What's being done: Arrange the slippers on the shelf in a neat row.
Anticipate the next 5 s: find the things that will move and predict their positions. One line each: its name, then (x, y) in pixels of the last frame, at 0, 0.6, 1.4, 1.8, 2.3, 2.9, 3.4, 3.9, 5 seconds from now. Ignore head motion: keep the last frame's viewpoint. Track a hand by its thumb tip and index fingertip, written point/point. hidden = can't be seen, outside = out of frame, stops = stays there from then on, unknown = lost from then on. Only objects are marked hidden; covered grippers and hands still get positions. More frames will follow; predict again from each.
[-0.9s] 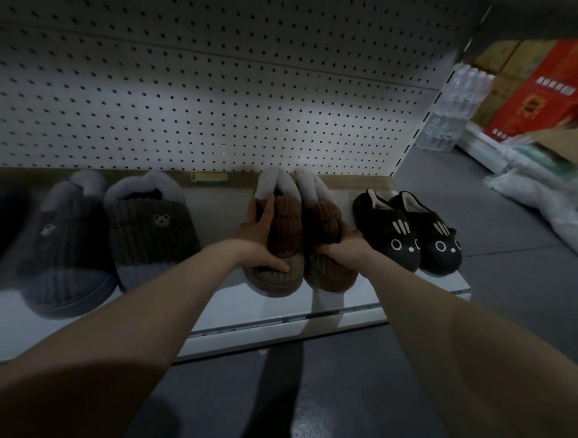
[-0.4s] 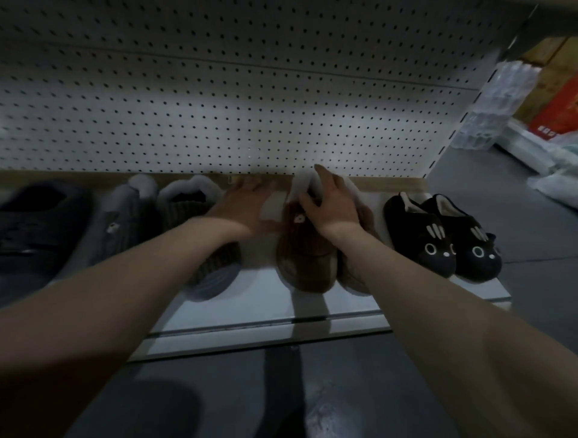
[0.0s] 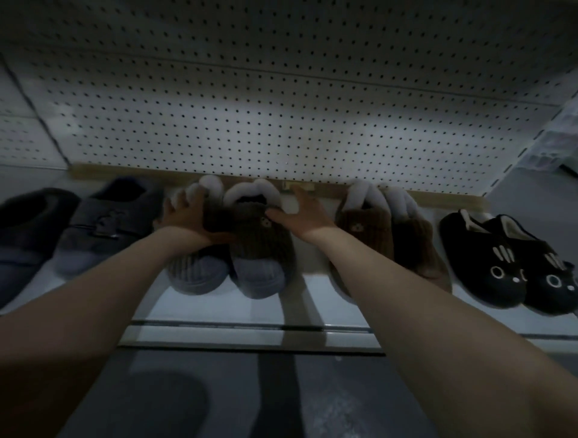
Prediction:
gray ribbed slipper with white lining: (197, 239) (203, 239) (214, 244) (218, 241) (227, 241) (220, 232) stops
gray ribbed slipper with white lining: (259, 238) (263, 241) (271, 245) (273, 245) (281, 244) (271, 238) stops
purple-gray plush slipper: (108, 226) (108, 226) (108, 226) (108, 226) (108, 226) (108, 226) (112, 230) (118, 230) (155, 234)
purple-gray plush slipper: (27, 239) (27, 239) (27, 239) (27, 239) (27, 239) (27, 239) (29, 248) (69, 237) (99, 228)
left hand: (240, 237)/(206, 183) (227, 262)/(203, 203) (234, 262)/(215, 202) (238, 257)/(220, 201) (249, 259)/(229, 203) (94, 227)/(77, 206) (32, 254)/(4, 218) (60, 260)/(49, 210) (95, 273)/(98, 208)
right hand: (267, 209)/(288, 186) (237, 225)/(274, 197) (254, 221)/(293, 199) (256, 220)/(296, 199) (264, 217)/(296, 202) (149, 215)/(159, 188) (77, 228)/(110, 200) (81, 239)/(111, 204) (109, 248)/(142, 205)

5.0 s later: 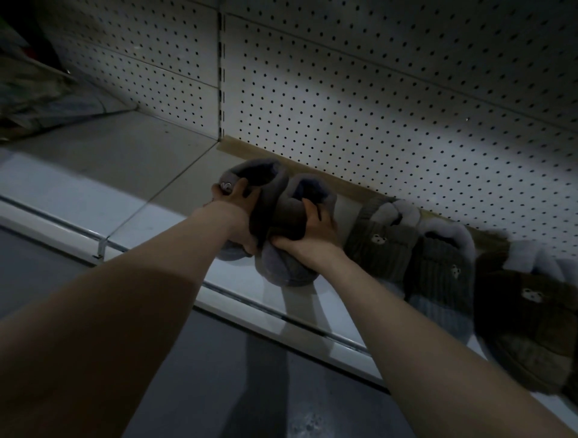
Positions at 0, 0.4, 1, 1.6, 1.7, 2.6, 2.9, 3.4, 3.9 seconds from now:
gray ribbed slipper with white lining: (379, 248) (379, 248) (379, 248) (379, 248) (379, 248) (377, 253) (385, 258) (392, 256) (394, 265)
left hand: (258, 256)/(262, 191) (247, 250)/(248, 184) (252, 257)/(234, 177) (262, 250)/(227, 186) (257, 258)/(227, 185) (381, 299)/(381, 238) (397, 316)/(397, 249) (410, 316)/(414, 251) (551, 396)/(563, 325)
right hand: (273, 235)/(302, 199) (274, 238)/(304, 201) (270, 240)/(313, 205) (267, 239)/(312, 210) (268, 240)/(312, 209) (390, 278)/(407, 250) (422, 306)/(435, 284) (438, 301)/(447, 278) outside

